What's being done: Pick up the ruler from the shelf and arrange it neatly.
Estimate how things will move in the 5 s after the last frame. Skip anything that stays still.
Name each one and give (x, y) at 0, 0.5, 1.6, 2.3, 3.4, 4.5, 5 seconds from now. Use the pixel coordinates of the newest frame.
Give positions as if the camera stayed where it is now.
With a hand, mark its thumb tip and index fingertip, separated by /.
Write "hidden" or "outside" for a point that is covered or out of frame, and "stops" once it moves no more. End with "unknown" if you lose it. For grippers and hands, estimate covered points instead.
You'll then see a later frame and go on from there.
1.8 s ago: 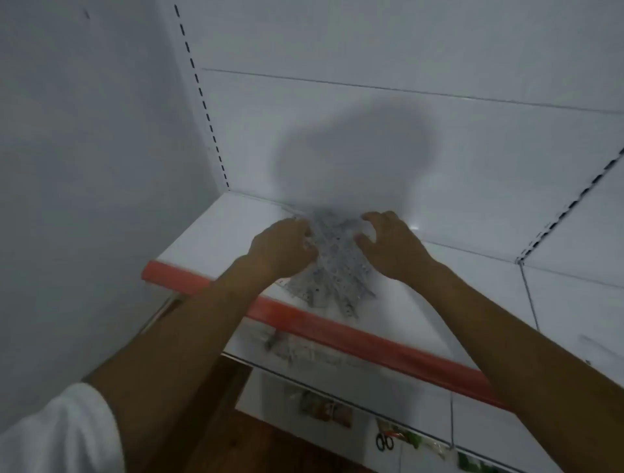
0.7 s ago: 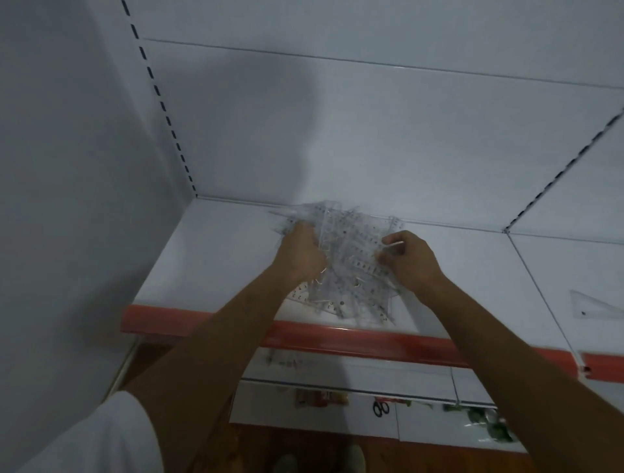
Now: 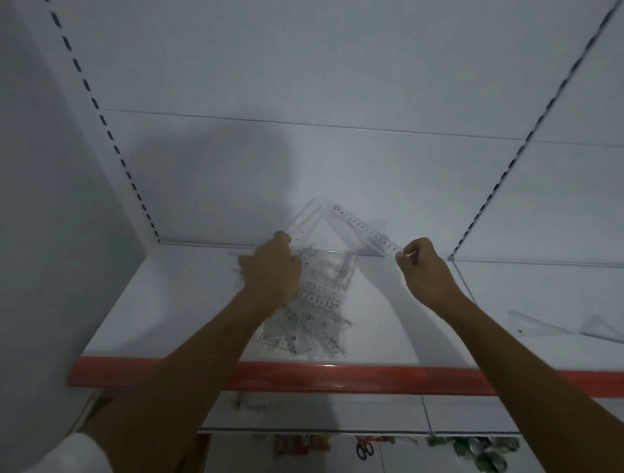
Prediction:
clear plastic ruler: (304, 222) (448, 203) outside outside outside outside outside
clear plastic ruler: (367, 230) (532, 230) outside outside outside outside outside
left hand: (292, 250)/(288, 237) (420, 218)/(423, 196) outside outside outside outside outside
right hand: (397, 249)/(404, 251) (573, 266)/(574, 253) outside outside outside outside outside

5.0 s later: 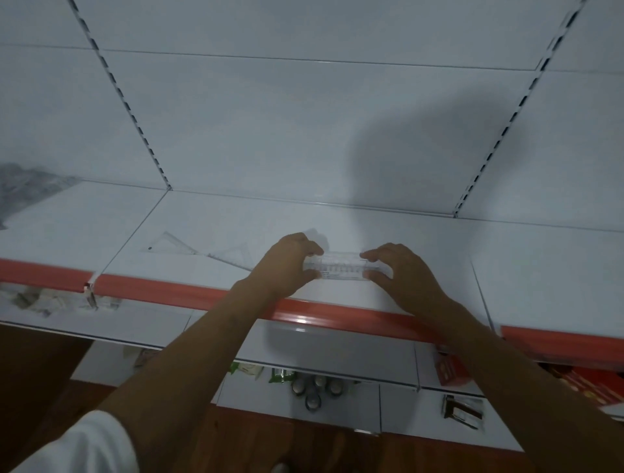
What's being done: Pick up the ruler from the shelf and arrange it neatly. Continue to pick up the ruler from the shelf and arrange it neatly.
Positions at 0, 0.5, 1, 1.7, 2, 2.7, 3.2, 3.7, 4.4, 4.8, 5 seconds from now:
clear plastic ruler: (343, 269) (336, 271) (335, 270) (340, 271) (310, 271) stops
left hand: (320, 271)/(320, 249) (300, 263)/(300, 250) (295, 271)/(299, 254) (295, 265)/(296, 256) (262, 271)/(265, 248) outside outside outside outside outside outside
right hand: (365, 270)/(364, 256) (361, 273)/(362, 261) (362, 276)/(360, 258) (368, 280)/(361, 266) (320, 238)/(320, 226) outside outside outside outside outside outside

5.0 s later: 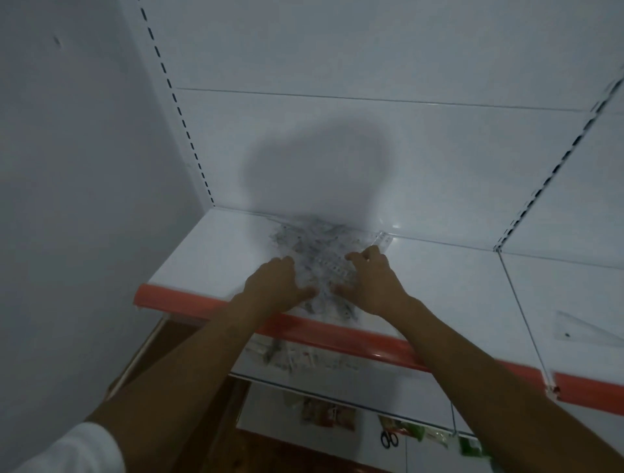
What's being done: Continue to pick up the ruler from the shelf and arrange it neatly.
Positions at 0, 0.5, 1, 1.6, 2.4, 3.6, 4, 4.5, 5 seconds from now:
clear plastic ruler: hidden (331, 250) (347, 233) (457, 205) outside outside outside outside outside
clear triangular set square: hidden (294, 257) (296, 229) (382, 233) outside outside outside outside outside
left hand: (318, 288)/(290, 263) (291, 268)/(284, 256) (280, 239)/(283, 239) (362, 244)/(378, 235) outside outside outside outside outside
right hand: (331, 284)/(347, 254) (347, 260)/(349, 254) (385, 234)/(389, 235) (488, 248)/(507, 263) outside outside outside outside outside

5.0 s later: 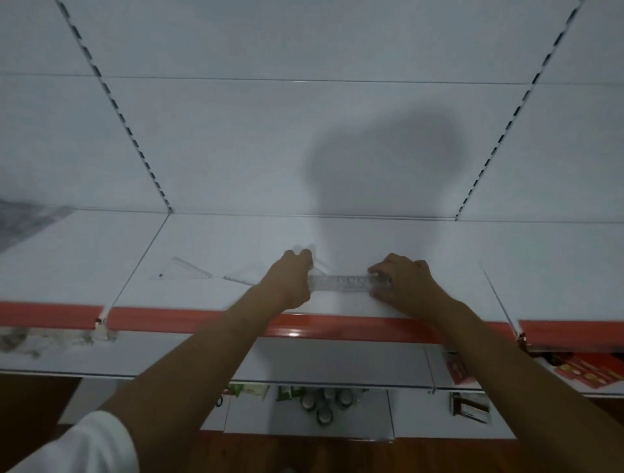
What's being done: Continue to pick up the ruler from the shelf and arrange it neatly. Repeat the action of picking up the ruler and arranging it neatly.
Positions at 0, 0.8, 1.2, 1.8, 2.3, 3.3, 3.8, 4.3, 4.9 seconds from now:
clear triangular set square: (318, 267) (307, 237) (280, 251) (240, 276) (250, 276) (249, 282) stops
left hand: (307, 288)/(308, 263) (317, 232)/(320, 251) (280, 233)/(290, 234) (219, 287)/(221, 265) (217, 277)/(226, 266) (198, 265)/(196, 253) outside outside outside
right hand: (370, 286)/(368, 266) (358, 272)/(358, 254) (277, 280)/(275, 257) (252, 282)/(264, 268) (257, 280)/(269, 269) (227, 239)/(237, 235) outside outside outside

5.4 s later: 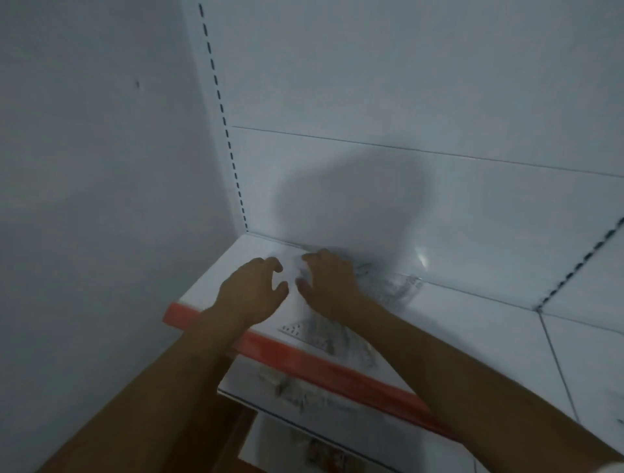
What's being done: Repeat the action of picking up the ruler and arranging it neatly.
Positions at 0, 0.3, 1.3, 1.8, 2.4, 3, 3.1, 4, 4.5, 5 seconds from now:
clear plastic ruler: hidden hidden (390, 267) (428, 238) outside hidden hidden hidden hidden outside
clear triangular set square: hidden hidden (320, 276) (366, 263) (580, 387) outside outside outside outside outside
left hand: (288, 279)/(280, 264) (335, 333)/(311, 297) (313, 289)/(318, 271) (355, 254)/(360, 249) (562, 367)/(586, 371) outside outside outside outside outside
right hand: (296, 276)/(305, 254) (357, 299)/(374, 275) (413, 289)/(420, 278) (456, 272)/(468, 261) outside unknown

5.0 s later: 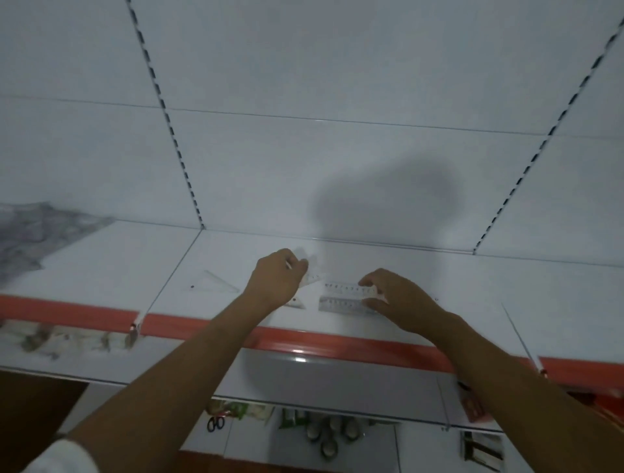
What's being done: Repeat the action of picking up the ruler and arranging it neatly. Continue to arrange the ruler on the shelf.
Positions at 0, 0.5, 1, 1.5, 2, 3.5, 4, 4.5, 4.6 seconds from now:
clear plastic ruler: (357, 292) (352, 302) (359, 309) (359, 309) (359, 309) (359, 309) (359, 309) hidden hidden
clear triangular set square: (306, 276) (298, 282) (314, 275) (290, 279) (285, 292) (281, 297) (271, 297) hidden hidden
left hand: (304, 257)/(296, 270) (288, 269)/(283, 281) (296, 266)/(303, 262) (277, 291)/(271, 278) (261, 297)/(260, 287) (255, 317)/(259, 304) (236, 310)/(234, 301) outside outside
right hand: (362, 298)/(360, 282) (352, 314)/(352, 300) (333, 278)/(330, 261) (309, 271)/(309, 275) (296, 301)/(299, 283) (299, 309)/(299, 304) (296, 305)/(296, 295) outside outside

